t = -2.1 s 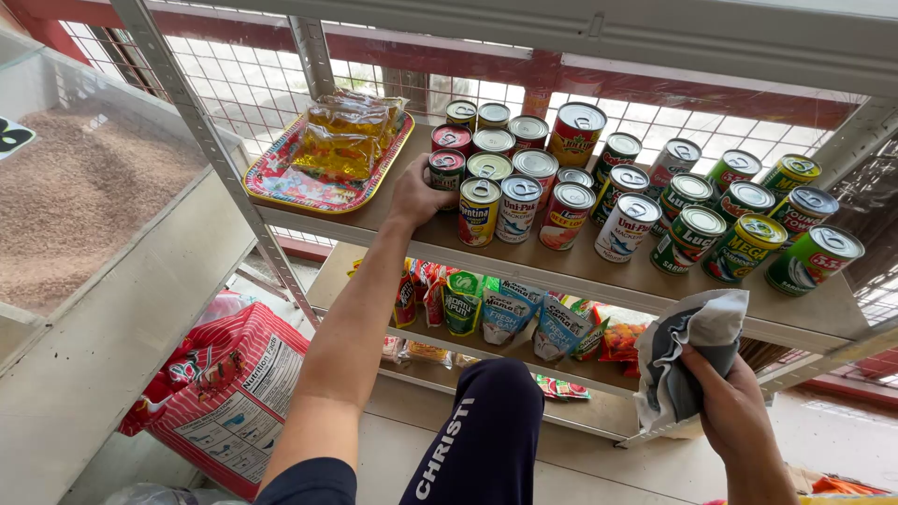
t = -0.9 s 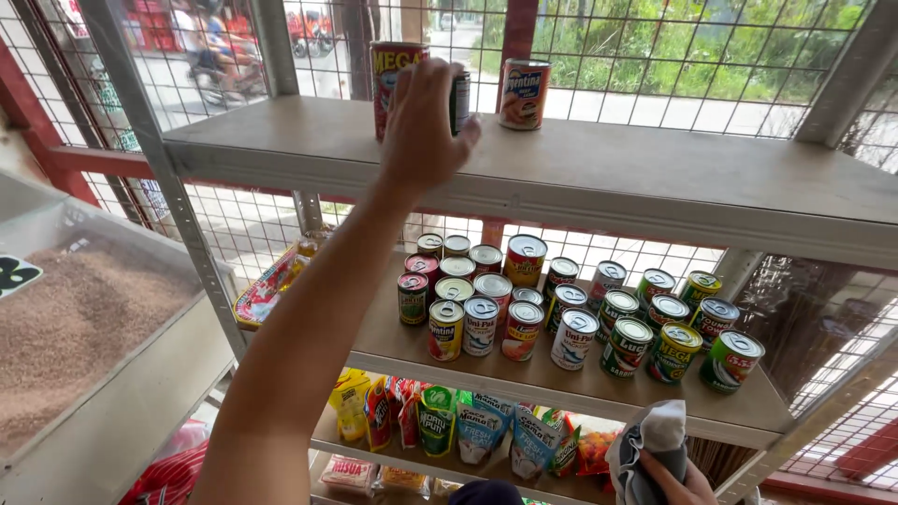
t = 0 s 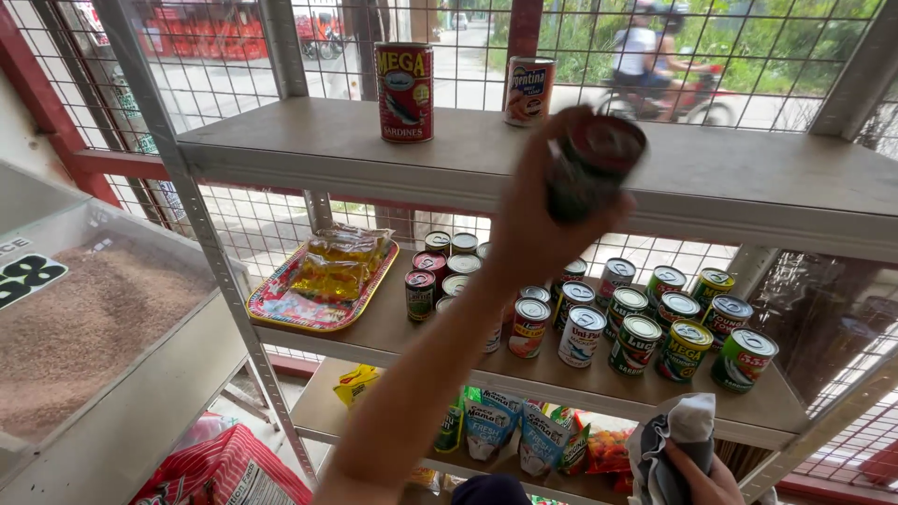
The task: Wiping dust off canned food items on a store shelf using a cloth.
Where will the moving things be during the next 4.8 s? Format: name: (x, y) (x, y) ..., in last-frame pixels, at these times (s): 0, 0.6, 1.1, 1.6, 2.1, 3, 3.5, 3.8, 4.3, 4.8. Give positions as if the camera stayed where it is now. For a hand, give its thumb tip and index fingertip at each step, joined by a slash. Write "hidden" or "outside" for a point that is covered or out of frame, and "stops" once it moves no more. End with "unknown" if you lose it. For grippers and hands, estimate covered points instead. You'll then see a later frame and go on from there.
grey and white cloth: (673, 446) (729, 481) (668, 462) (676, 459) (700, 436) (702, 447) (605, 472) (598, 473) (644, 471) (690, 427)
green peas can with red lid: (592, 166) (641, 482) (631, 474) (632, 496) (628, 475) (636, 486) (624, 477) (617, 471) (606, 463) (620, 453)
left hand: (625, 206)/(581, 113) (633, 471)/(643, 457) (607, 429)/(640, 432) (612, 433)/(657, 443) (619, 452)/(632, 440) (629, 454)/(645, 449) (597, 417)/(617, 446) (593, 422)/(617, 442) (588, 424)/(608, 435) (643, 495)/(626, 434)
right hand: (672, 448)/(667, 444) (759, 478)/(734, 456) (624, 482)/(662, 439) (657, 454)/(684, 438) (657, 463)/(691, 428) (686, 439)/(702, 435) (589, 501)/(629, 431) (591, 498)/(615, 435) (652, 482)/(650, 450) (668, 454)/(688, 420)

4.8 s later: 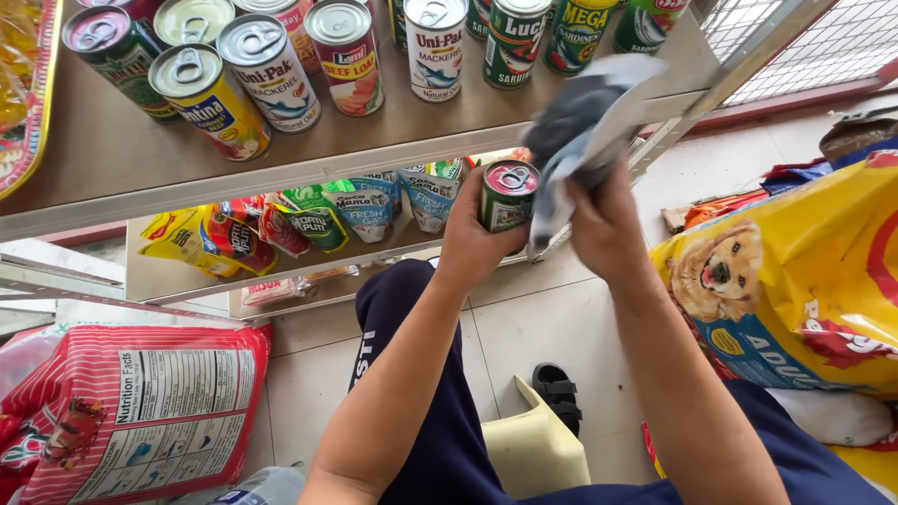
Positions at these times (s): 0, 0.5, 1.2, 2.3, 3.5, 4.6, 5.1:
grey and white cloth: (584, 137) (481, 206) (572, 152) (496, 227) (485, 229) (543, 183) (549, 179)
green peas can with red lid: (508, 196) (493, 198) (472, 200) (476, 266) hidden (472, 195) (463, 186)
left hand: (538, 231)/(511, 171) (527, 214)/(501, 182) (502, 211)/(483, 173) (484, 220)/(494, 193) (463, 197)/(480, 177) (508, 233)/(465, 157) (503, 224)/(448, 152)
right hand: (560, 180)/(581, 129) (492, 228)/(477, 172) (548, 174)/(553, 162) (499, 231)/(505, 201) (484, 248)/(478, 185) (519, 187)/(521, 188) (531, 184)/(543, 187)

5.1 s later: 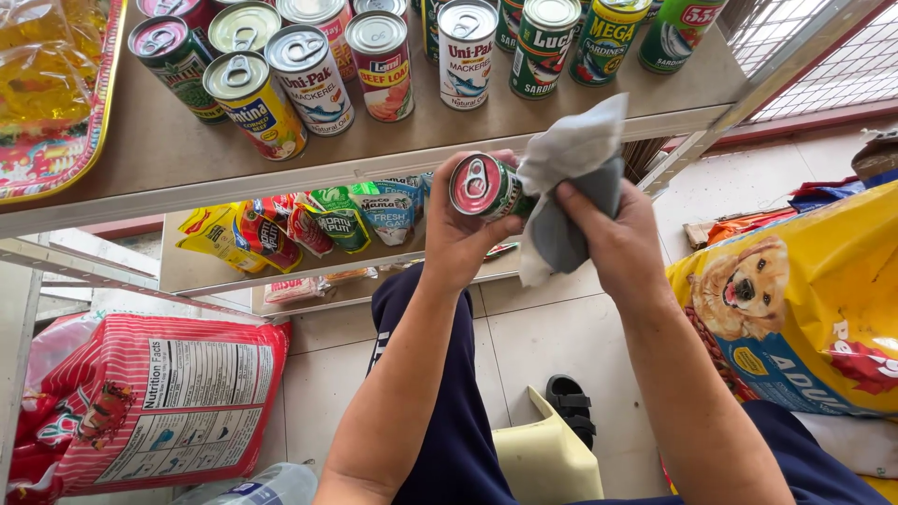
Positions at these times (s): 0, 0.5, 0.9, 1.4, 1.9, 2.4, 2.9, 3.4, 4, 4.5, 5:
grey and white cloth: (572, 185) (539, 214) (518, 230) (598, 181) (511, 234) (544, 204) (633, 163) (521, 237) (558, 206) (636, 162) (607, 187)
green peas can with red lid: (488, 189) (516, 211) (508, 214) (498, 218) (491, 195) (494, 234) (509, 229) (482, 196) (496, 249) (510, 232) (487, 208)
left hand: (525, 227)/(475, 155) (494, 230)/(529, 189) (459, 210)/(518, 184) (437, 179)/(506, 193) (479, 182)/(513, 182) (476, 186)/(514, 189) (473, 185)/(534, 200) (469, 163)/(502, 167) (489, 197)/(513, 186) (500, 213)/(524, 188) (450, 173)/(499, 177)
right hand: (555, 190)/(566, 192) (504, 256)/(533, 180) (521, 247)/(511, 201) (577, 182)/(578, 192) (479, 264)/(521, 175) (515, 214)/(558, 183) (602, 157)/(658, 131) (495, 264)/(542, 155) (529, 210)/(601, 154) (625, 170)/(724, 125) (563, 203)/(600, 173)

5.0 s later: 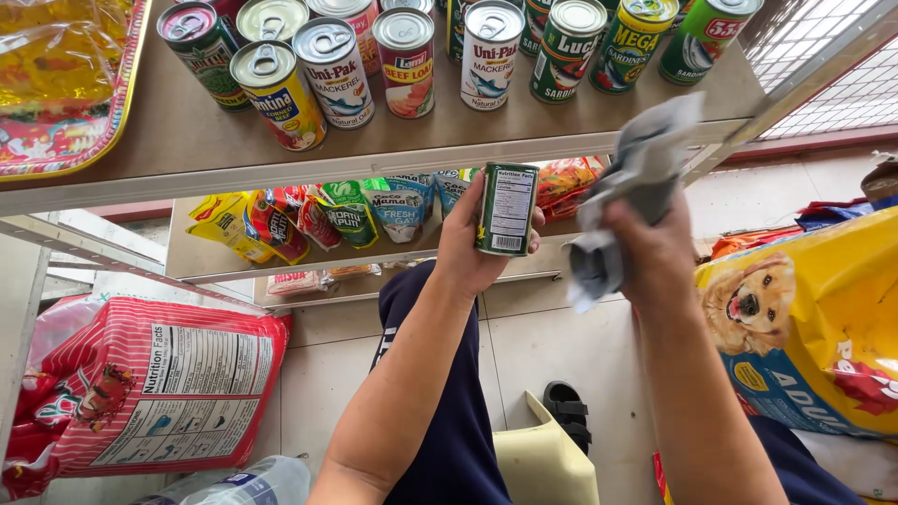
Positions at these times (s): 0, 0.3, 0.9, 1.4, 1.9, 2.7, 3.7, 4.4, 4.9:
grey and white cloth: (631, 194) (568, 206) (541, 251) (696, 181) (532, 233) (561, 225) (541, 233) (541, 235) (632, 188)
green peas can with red lid: (507, 209) (510, 255) (519, 187) (516, 219) hidden hidden (508, 202) (531, 232) (549, 254)
left hand: (471, 173)/(520, 180) (503, 199)/(526, 202) (529, 188)/(534, 193) (490, 176)/(539, 185) (514, 200)/(537, 184) (511, 198)/(531, 196) (486, 188)/(524, 194) (490, 186)/(534, 187) (537, 210)/(565, 217)
right hand: (587, 207)/(624, 179) (525, 226)/(616, 162) (506, 283)/(554, 166) (714, 168)/(696, 152) (487, 270)/(568, 165) (520, 245)/(595, 165) (502, 268)/(565, 170) (504, 248)/(569, 171) (613, 182)/(675, 161)

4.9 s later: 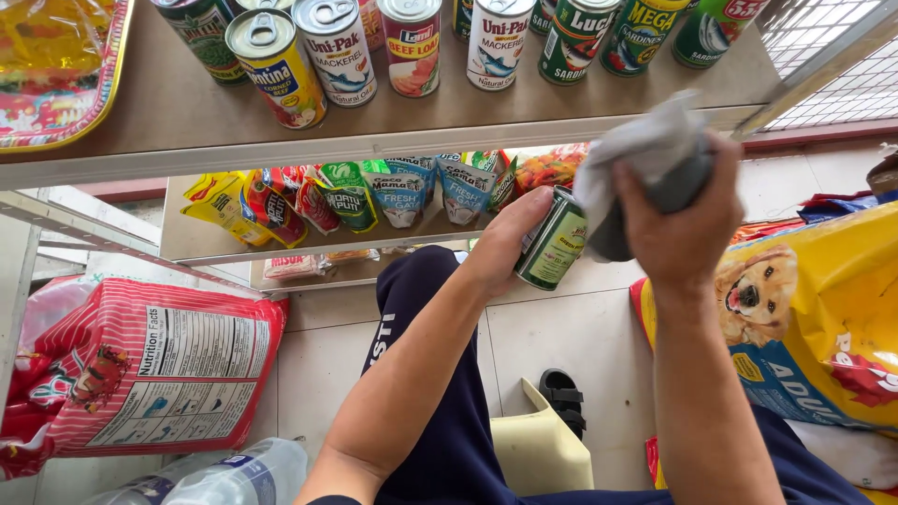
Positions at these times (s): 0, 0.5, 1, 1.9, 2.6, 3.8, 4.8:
grey and white cloth: (643, 171) (644, 182) (588, 188) (726, 157) (542, 214) (770, 167) (591, 194)
green peas can with red lid: (553, 240) (519, 202) (536, 237) (542, 234) hidden (515, 204) (526, 244)
left hand: (542, 193)/(570, 201) (501, 169)/(527, 169) (532, 184)/(546, 183) (522, 186)/(572, 202) (500, 174)/(532, 179) (487, 161)/(541, 167) (522, 173)/(541, 191)
right hand: (622, 165)/(689, 144) (654, 168)/(650, 144) (552, 208)/(619, 145) (704, 146)/(762, 122) (497, 255)/(588, 134) (804, 156)/(770, 135) (547, 214)/(610, 156)

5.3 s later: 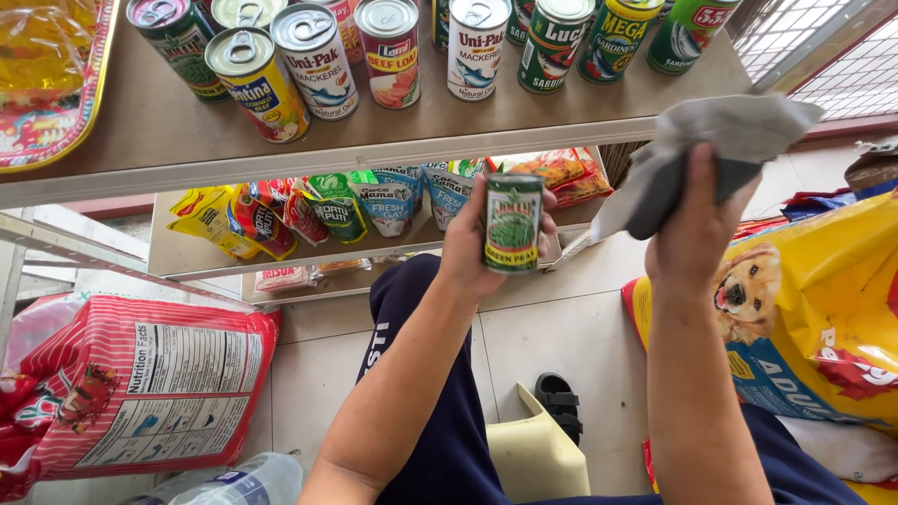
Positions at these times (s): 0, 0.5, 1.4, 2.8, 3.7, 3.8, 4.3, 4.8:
grey and white cloth: (704, 161) (603, 168) (533, 228) (662, 181) (641, 185) (639, 185) (655, 183) (667, 183)
green peas can with red lid: (512, 223) (511, 217) hidden (187, 86) (197, 82) (199, 79) (177, 81) (177, 81)
left hand: (477, 175)/(535, 181) (470, 165)/(529, 181) (500, 177)/(538, 188) (226, 99)/(151, 35) (245, 98)/(171, 55) (246, 97)/(172, 54) (217, 84)/(113, 13) (411, 79)/outside
right hand: (706, 156)/(726, 137) (598, 207)/(613, 159) (513, 252)/(556, 169) (678, 162)/(673, 149) (650, 169)/(648, 156) (647, 172)/(646, 158) (663, 172)/(662, 157) (677, 174)/(673, 156)

